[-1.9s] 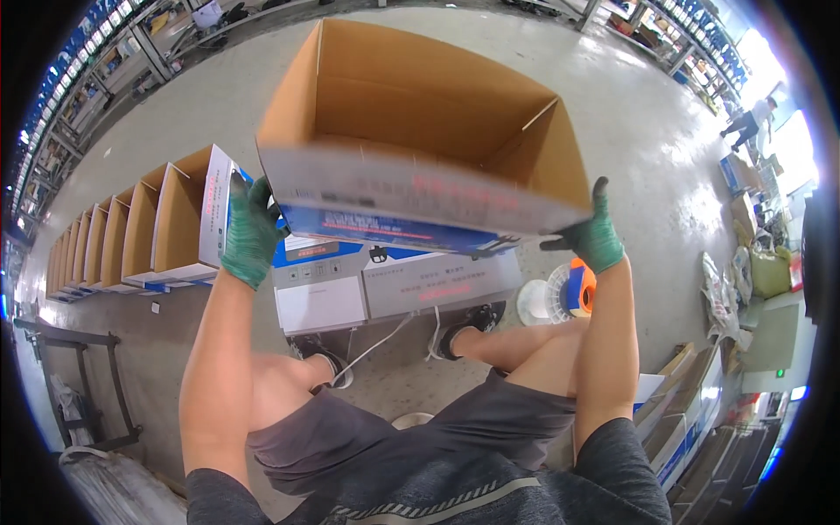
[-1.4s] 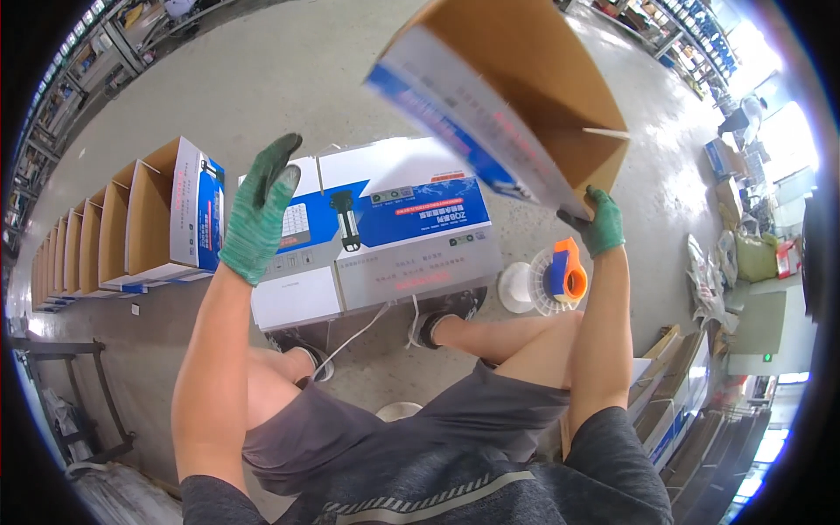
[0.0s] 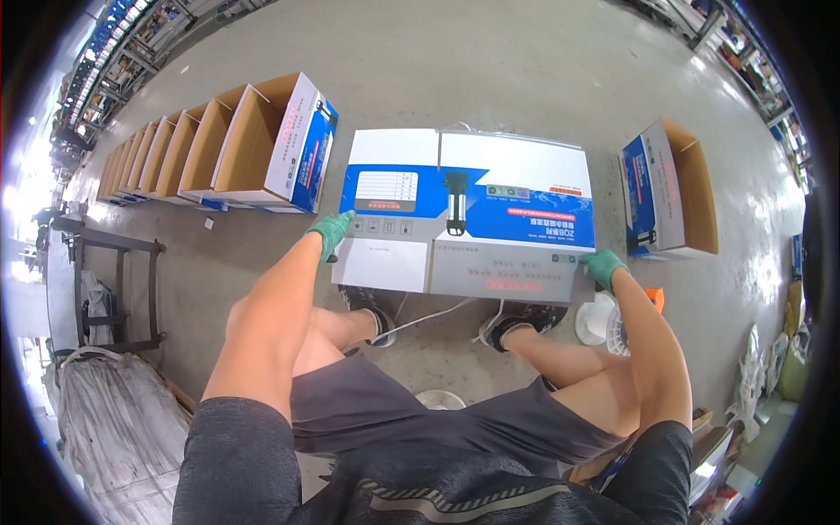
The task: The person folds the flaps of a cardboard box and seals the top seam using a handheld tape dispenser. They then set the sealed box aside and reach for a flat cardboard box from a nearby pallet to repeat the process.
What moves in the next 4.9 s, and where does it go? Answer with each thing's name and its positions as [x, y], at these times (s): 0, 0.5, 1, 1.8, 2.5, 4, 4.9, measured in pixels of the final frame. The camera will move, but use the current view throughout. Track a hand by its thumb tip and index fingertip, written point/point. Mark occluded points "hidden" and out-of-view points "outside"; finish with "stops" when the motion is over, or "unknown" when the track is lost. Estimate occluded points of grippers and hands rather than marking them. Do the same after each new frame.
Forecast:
white and blue cardboard box: [462, 213] [459, 181] [458, 207] [413, 177] [451, 186] [479, 212] [515, 219]
orange and blue tape dispenser: [652, 301] [652, 301] [652, 301] [652, 301] [652, 301] [652, 301] [654, 327]
left hand: [353, 210]/[343, 222] [298, 172]/[306, 179] [238, 122]/[241, 128] [237, 107]/[256, 91] [410, 163]/[350, 97] [383, 171]/[376, 140] [399, 179]/[391, 143]
right hand: [582, 254]/[586, 262] [627, 207]/[619, 207] [692, 205]/[677, 201] [646, 166]/[647, 155] [583, 278]/[578, 255] [590, 195]/[607, 161] [636, 334]/[650, 311]

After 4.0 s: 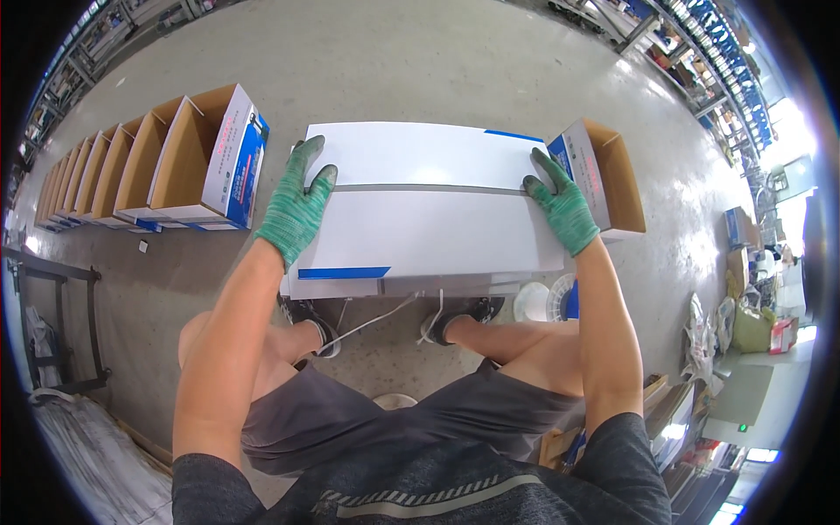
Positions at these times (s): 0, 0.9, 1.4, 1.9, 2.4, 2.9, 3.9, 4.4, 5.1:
white and blue cardboard box: [427, 203] [454, 211] [428, 208] [416, 203] [411, 202] [414, 204] [440, 209] [460, 204] [446, 204]
orange and blue tape dispenser: [572, 302] [597, 303] [511, 158] [493, 179] [494, 177] [459, 176] [627, 192] [576, 208] [557, 226]
left hand: [333, 172]/[324, 143] [347, 179]/[338, 145] [333, 184]/[323, 148] [326, 158]/[313, 128] [442, 172]/[459, 191] [268, 181]/[285, 180] [367, 261]/[384, 181] [397, 260]/[423, 195] [568, 232]/[545, 219]
right hand: [525, 184]/[538, 154] [579, 311]/[590, 288] [542, 145]/[517, 138] [513, 174]/[497, 157] [514, 174]/[500, 159] [477, 174]/[470, 162] [634, 193]/[633, 178] [581, 213]/[588, 201] [562, 240]/[566, 224]

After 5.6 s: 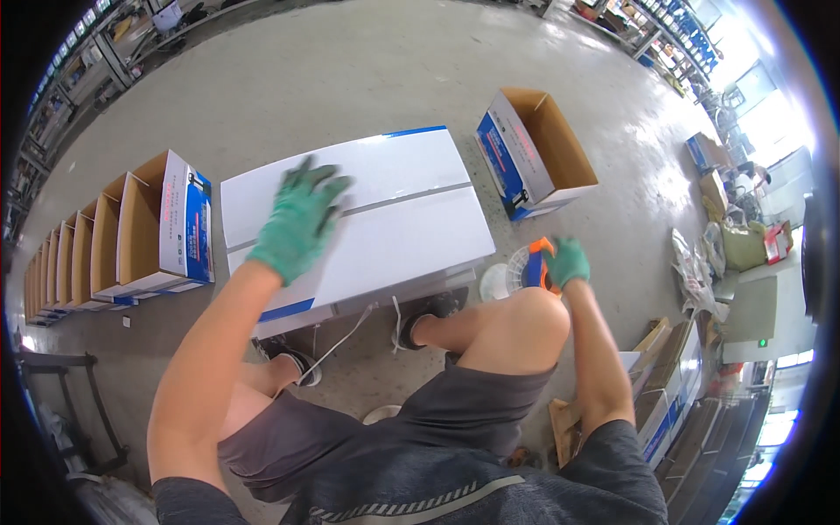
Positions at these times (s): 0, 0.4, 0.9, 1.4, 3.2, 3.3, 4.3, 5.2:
white and blue cardboard box: [354, 217] [341, 214] [368, 153] [472, 109] [456, 129] stops
white and blue cardboard box: [367, 299] [367, 299] [367, 299] [367, 299] [341, 241] [340, 242] [299, 220] [312, 187]
left hand: [330, 209]/[347, 177] [238, 214]/[214, 201] [208, 188]/[238, 183] [261, 188]/[260, 155] [244, 281]/[240, 294] [242, 280]/[236, 293] [135, 224]/[139, 213] [190, 182]/[222, 172]
right hand: [548, 245]/[551, 236] [445, 182]/[447, 178] [554, 159]/[490, 197] [551, 186]/[548, 183] [463, 214]/[475, 218] [467, 207]/[479, 210] [488, 166]/[485, 162] [445, 200]/[420, 200]

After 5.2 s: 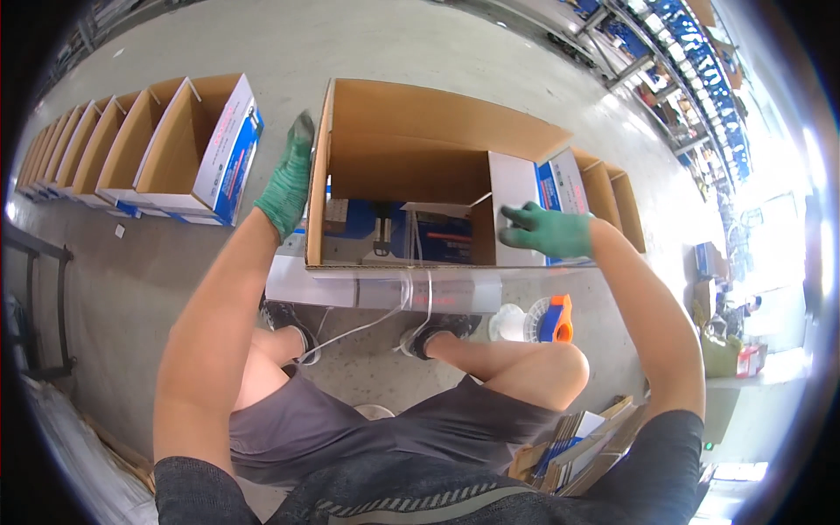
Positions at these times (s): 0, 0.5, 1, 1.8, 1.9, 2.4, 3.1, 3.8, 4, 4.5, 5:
white and blue cardboard box: [433, 184] [428, 192] [434, 190] [430, 203] [432, 218] [440, 220] [443, 224] [440, 227] [414, 225] [429, 225] [433, 223]
orange and blue tape dispenser: [556, 320] [556, 320] [556, 320] [556, 320] [556, 320] [556, 320] [556, 320] [556, 320] [556, 320] [575, 289] [494, 206]
left hand: [299, 118]/[321, 123] [333, 127]/[355, 91] [374, 187]/[369, 147] [359, 214]/[325, 124] [360, 211]/[333, 130] [340, 173]/[343, 150] [333, 176]/[331, 148] [330, 182]/[328, 150] [327, 178]/[325, 147] [339, 183]/[336, 149] [349, 186]/[348, 151]
right hand: [524, 239]/[501, 230] [527, 277]/[507, 255] [538, 283]/[517, 268] [523, 171]/[522, 153] [513, 211]/[508, 193] [523, 217]/[540, 193] [530, 221]/[537, 196] [543, 223]/[543, 203] [582, 263]/[588, 248] [566, 298]/[583, 281] [499, 199]/[483, 178]

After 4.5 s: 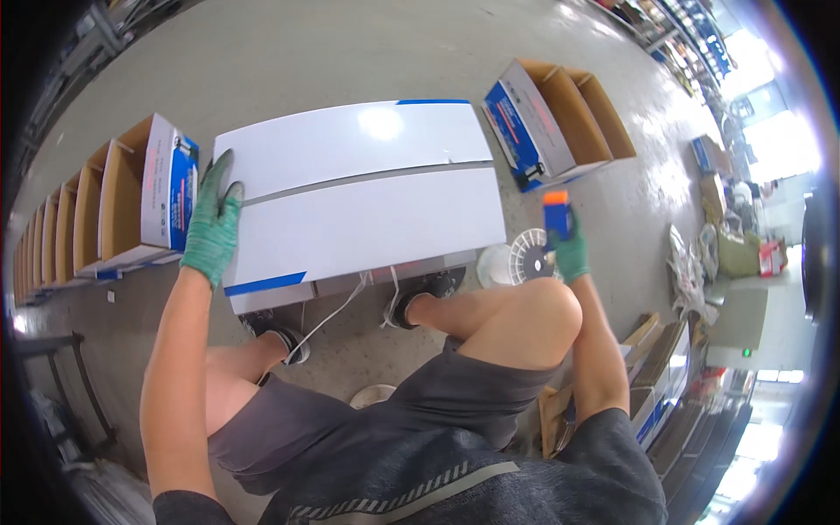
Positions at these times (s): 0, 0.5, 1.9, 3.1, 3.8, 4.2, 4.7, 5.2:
white and blue cardboard box: [361, 190] [347, 190] [322, 197] [358, 190] [367, 185] [365, 184] [357, 185] [366, 122]
orange and blue tape dispenser: [558, 218] [335, 163] [285, 184] [581, 146] [522, 168] [555, 210] [544, 260] [544, 260]
left hand: [241, 186]/[231, 153] [251, 186]/[240, 151] [193, 201]/[207, 195] [286, 263]/[292, 188] [499, 196]/[502, 161] [510, 189]/[490, 178] [282, 186]/[276, 140] [142, 146]/[193, 125]
right hand: [556, 228]/[572, 203] [389, 143]/[375, 123] [366, 151]/[363, 133] [595, 151]/[590, 136] [514, 179]/[517, 166] [542, 226]/[553, 205] [524, 191]/[521, 183] [533, 166]/[518, 133]

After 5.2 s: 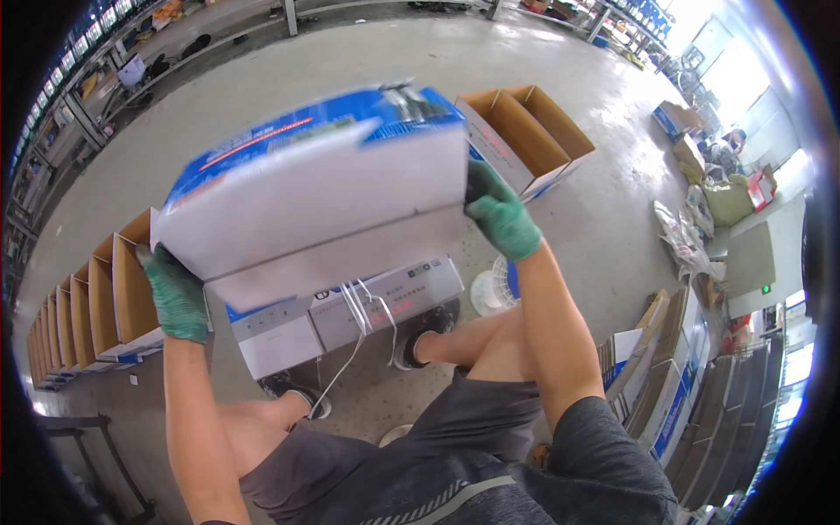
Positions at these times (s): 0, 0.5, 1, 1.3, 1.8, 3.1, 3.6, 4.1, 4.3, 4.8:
white and blue cardboard box: [558, 125] [558, 125] [558, 125] [558, 125] [564, 113] [589, 136] stops
white and blue cardboard box: [514, 138] [514, 138] [514, 138] [514, 138] [547, 121] [560, 138] stops
white and blue cardboard box: [322, 197] [385, 167] [462, 161] [459, 158] [501, 144] [510, 139] stops
strapped bundle of flat cardboard boxes: [669, 367] [669, 367] [669, 367] [669, 367] [669, 367] [664, 380] [666, 376] [646, 392] stops
left hand: [150, 240]/[188, 219] [228, 228]/[237, 197] [286, 248]/[280, 225] [307, 284]/[303, 248] [294, 319]/[291, 283] [197, 279]/[200, 267] [219, 303]/[218, 288] [280, 295]/[279, 276] [289, 296]/[288, 272] [290, 321]/[292, 293]
right hand: [471, 195]/[453, 170] [507, 202]/[496, 202] [510, 190]/[522, 185] [460, 205]/[449, 176] [514, 165]/[504, 152] [672, 367]/[669, 366] [666, 376]/[668, 377] [640, 384]/[643, 388] [652, 408]/[655, 411] [682, 393]/[679, 386]

